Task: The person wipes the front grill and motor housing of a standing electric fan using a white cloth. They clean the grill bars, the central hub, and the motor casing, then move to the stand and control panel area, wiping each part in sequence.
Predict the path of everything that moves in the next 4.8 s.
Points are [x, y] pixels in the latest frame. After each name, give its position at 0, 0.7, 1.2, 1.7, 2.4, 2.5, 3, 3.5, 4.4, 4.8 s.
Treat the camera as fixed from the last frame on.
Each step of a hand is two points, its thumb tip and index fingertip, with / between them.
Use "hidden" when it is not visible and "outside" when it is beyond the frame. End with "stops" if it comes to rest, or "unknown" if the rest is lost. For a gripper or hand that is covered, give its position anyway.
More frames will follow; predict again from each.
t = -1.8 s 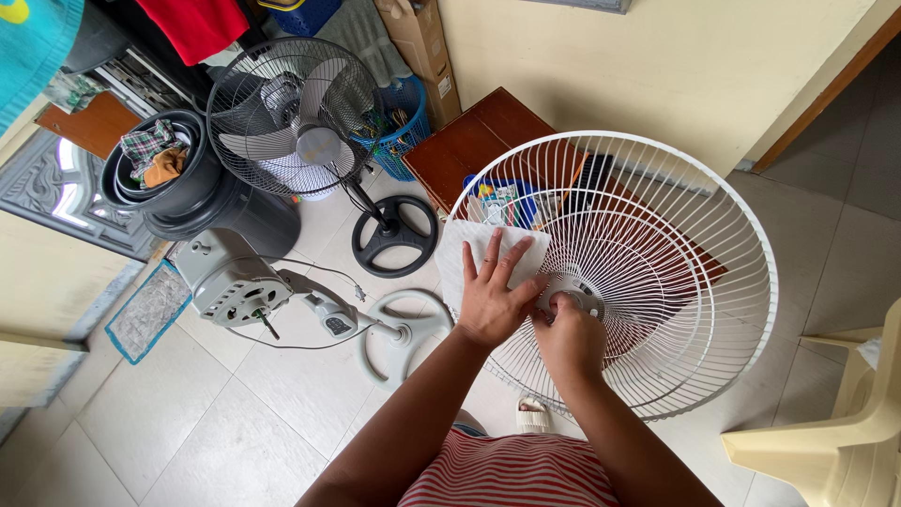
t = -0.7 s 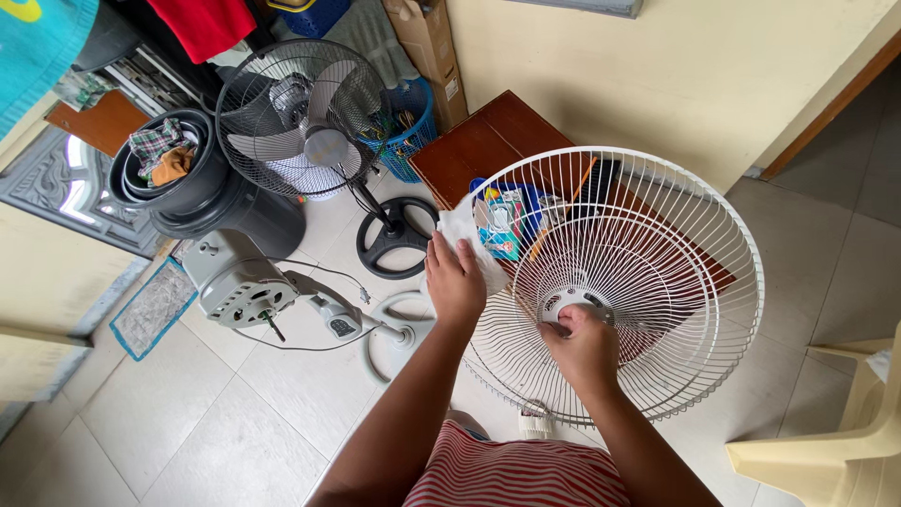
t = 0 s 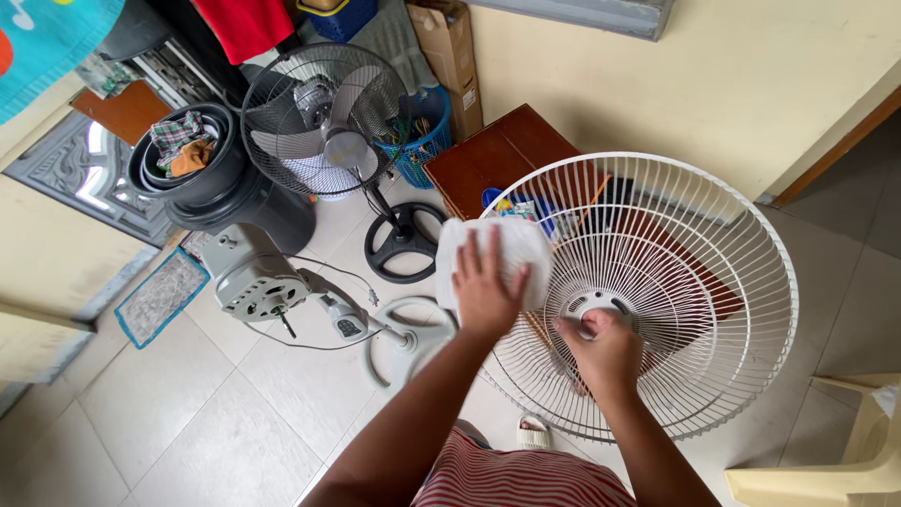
white wire fan grill: [628, 296] [635, 295] [668, 313] [669, 321] [684, 326] [672, 322] [650, 310] [653, 310] [659, 315] [641, 322]
white cloth: [493, 256] [530, 232] [554, 243] [516, 256] [542, 273] [557, 280] [562, 267] [526, 259] [531, 273] [552, 270]
left hand: [524, 271]/[491, 233] [571, 275]/[561, 221] [592, 282]/[593, 232] [514, 229]/[524, 250] [573, 291]/[544, 244] [595, 312]/[571, 262] [598, 316]/[586, 264] [518, 225]/[522, 253] [514, 265]/[527, 291] [587, 329]/[575, 281]
right hand: [560, 320]/[575, 324] [580, 308]/[593, 315] [599, 323]/[617, 331] [617, 339]/[627, 346] [632, 332]/[623, 344] [629, 324]/[621, 342] [624, 320]/[614, 326] [638, 326]/[626, 332] [676, 326]/[666, 331] [631, 311]/[624, 317]

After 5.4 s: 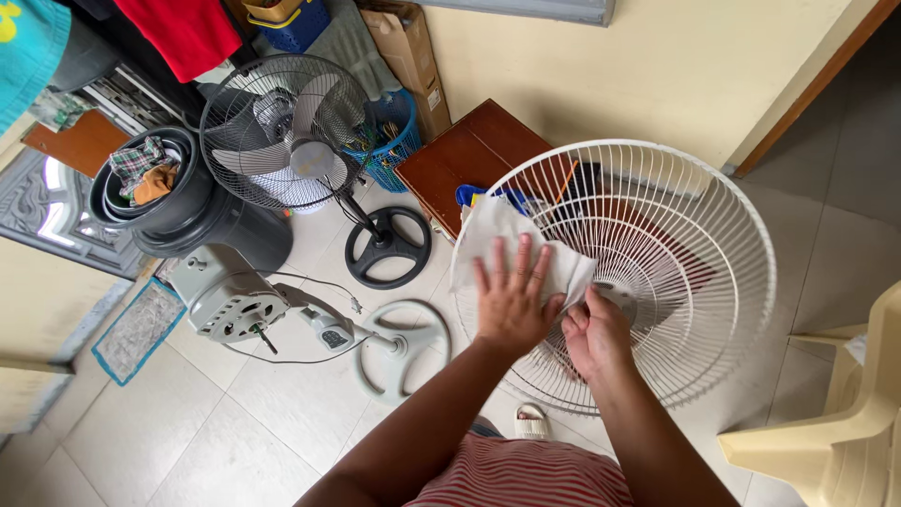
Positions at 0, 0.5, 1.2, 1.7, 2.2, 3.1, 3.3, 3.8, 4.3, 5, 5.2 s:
white wire fan grill: [614, 279] [573, 274] [487, 311] [494, 330] [546, 351] [568, 329] [582, 331] [605, 322] [541, 319] [484, 334] [491, 341]
white cloth: [515, 251] [475, 264] [440, 296] [441, 311] [485, 318] [446, 268] [437, 285] [473, 290] [478, 280] [445, 254] [483, 265]
grey fan stand with motor housing: [259, 304] [259, 304] [278, 330] [317, 286] [381, 255] [350, 254] stops
left hand: [558, 299]/[546, 249] [501, 304]/[484, 258] [323, 321]/[315, 326] [359, 287]/[358, 288] [411, 280]/[408, 279] [497, 296]/[473, 252] [497, 304]/[475, 257] [462, 251]/[479, 277] [473, 265]/[464, 289] [486, 250]/[462, 216] [548, 302]/[540, 252]
right hand: [592, 286]/[586, 292] [553, 283]/[547, 291] [490, 320]/[481, 320] [489, 339]/[479, 336] [532, 360]/[522, 350] [544, 319]/[538, 323] [554, 324]/[548, 329] [615, 326]/[610, 331] [586, 326]/[595, 320] [568, 299]/[569, 320] [580, 304]/[583, 323]

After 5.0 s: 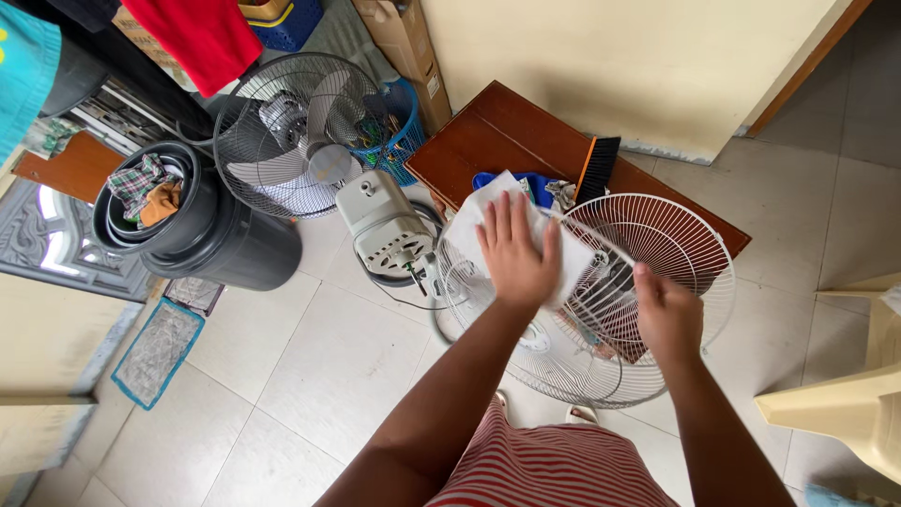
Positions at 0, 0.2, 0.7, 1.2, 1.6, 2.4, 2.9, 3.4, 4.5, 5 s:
white wire fan grill: [549, 310] [557, 316] [584, 300] [609, 287] [603, 312] [639, 283] [651, 275] [640, 287] [515, 261] [559, 247]
white cloth: [510, 232] [552, 241] [579, 227] [611, 197] [557, 208] [548, 271] [618, 307] [488, 294] [588, 282] [580, 244]
left hand: [555, 224]/[522, 193] [627, 270]/[612, 222] [622, 284]/[604, 233] [652, 256]/[651, 200] [616, 220]/[613, 181] [536, 244]/[538, 243] [602, 314]/[618, 296] [481, 254]/[500, 258] [444, 272]/[456, 283] [420, 272]/[445, 283]
right hand: [638, 267]/[635, 288] [650, 271]/[650, 290] [715, 283]/[694, 317] [768, 307]/[739, 346] [754, 321]/[732, 363] [819, 356]/[782, 383] [816, 349]/[774, 373] [806, 352]/[780, 376] [601, 283]/[597, 271] [573, 254]/[573, 245]

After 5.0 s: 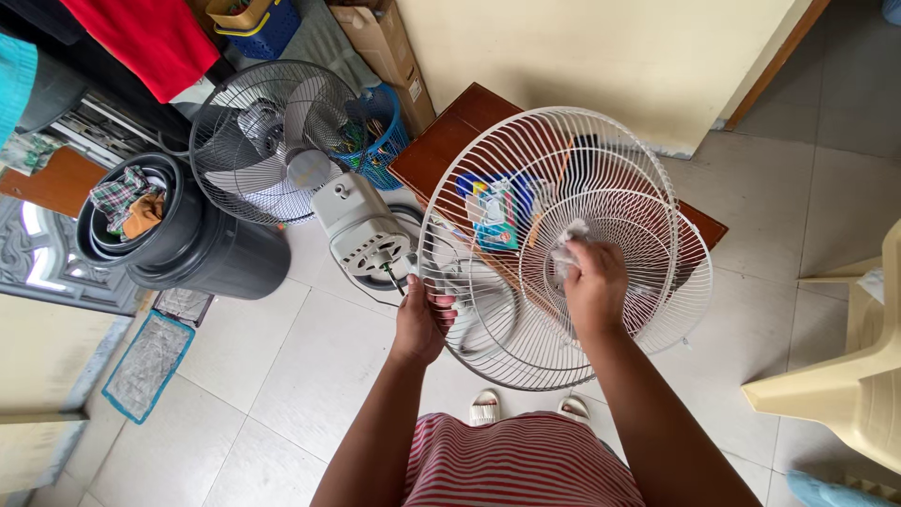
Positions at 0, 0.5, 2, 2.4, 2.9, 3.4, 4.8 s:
white wire fan grill: [549, 249] [551, 245] [403, 250] [422, 243] [425, 231] [462, 264] [472, 240]
white cloth: [569, 248] [570, 252] [414, 302] [419, 297] [432, 278] [472, 274] [462, 259]
left hand: [409, 279]/[434, 290] [410, 275]/[435, 292] [286, 374]/[312, 382] [298, 357]/[322, 365] [297, 351]/[318, 355] [330, 330]/[364, 312] [328, 316]/[349, 337]
right hand: [562, 258]/[561, 249] [569, 260]/[568, 252] [421, 308]/[410, 301] [425, 311]/[417, 305] [440, 289]/[436, 283] [477, 272]/[475, 260] [466, 269]/[459, 254]

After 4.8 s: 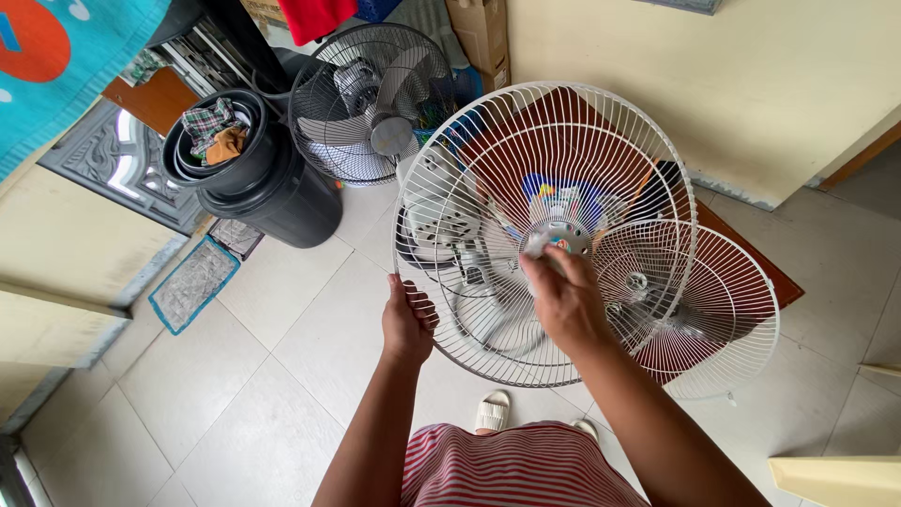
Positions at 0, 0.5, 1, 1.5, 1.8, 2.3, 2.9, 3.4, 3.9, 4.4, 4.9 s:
white wire fan grill: [545, 235] [534, 233] [599, 245] [652, 324] [676, 318] [676, 282] [680, 326] [693, 332] [721, 331] [729, 346] [741, 327]
white cloth: [536, 251] [557, 251] [608, 283] [710, 391] [669, 400] [790, 434] [621, 360] [638, 326] [613, 320] [683, 295] [722, 301]
left hand: [389, 276]/[405, 300] [384, 280]/[403, 302] [453, 285]/[473, 316] [581, 371]/[541, 354] [551, 308]/[515, 289] [560, 359]/[552, 298] [534, 399]/[538, 330] [542, 397]/[549, 328] [555, 395]/[563, 324] [558, 398]/[569, 326] [565, 388]/[572, 315]
right hand: [537, 262]/[536, 246] [567, 255]/[566, 236] [643, 269]/[613, 251] [780, 355]/[731, 330] [692, 392]/[679, 383] [777, 417]/[779, 415] [639, 339]/[654, 337] [678, 323]/[684, 309] [589, 357]/[613, 311] [639, 323]/[679, 292] [664, 331]/[707, 304]

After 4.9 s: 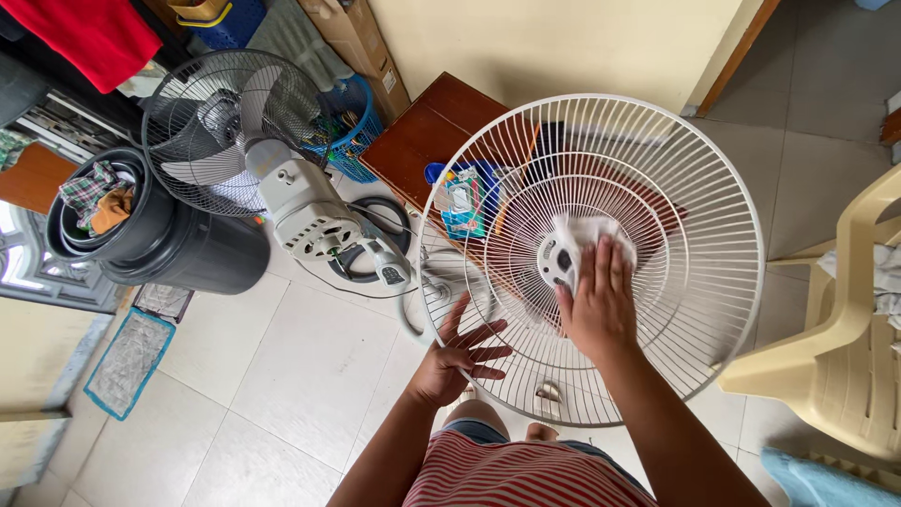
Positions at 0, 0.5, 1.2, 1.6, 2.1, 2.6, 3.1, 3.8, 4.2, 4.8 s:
white wire fan grill: [588, 261] [592, 266] [602, 271] [585, 262] [556, 269] [589, 267] [577, 265] stops
white cloth: [594, 242] [567, 234] [545, 255] [586, 245] [616, 344] [663, 377] [578, 314] [437, 239] [289, 222] [288, 211]
left hand: [467, 366]/[466, 294] [467, 366]/[470, 293] [473, 362]/[477, 293] [465, 361]/[468, 290] [509, 326]/[493, 307] [558, 317]/[543, 310] [510, 288]/[544, 296] [360, 277]/[353, 259] [304, 259]/[253, 220] [295, 250]/[228, 208]
right hand: [553, 285]/[584, 249] [545, 280]/[568, 241] [525, 296]/[531, 257] [554, 284]/[562, 252] [633, 337]/[615, 342] [702, 363]/[669, 353] [616, 280]/[579, 279] [482, 219]/[451, 210] [284, 251]/[290, 241] [263, 244]/[273, 217]

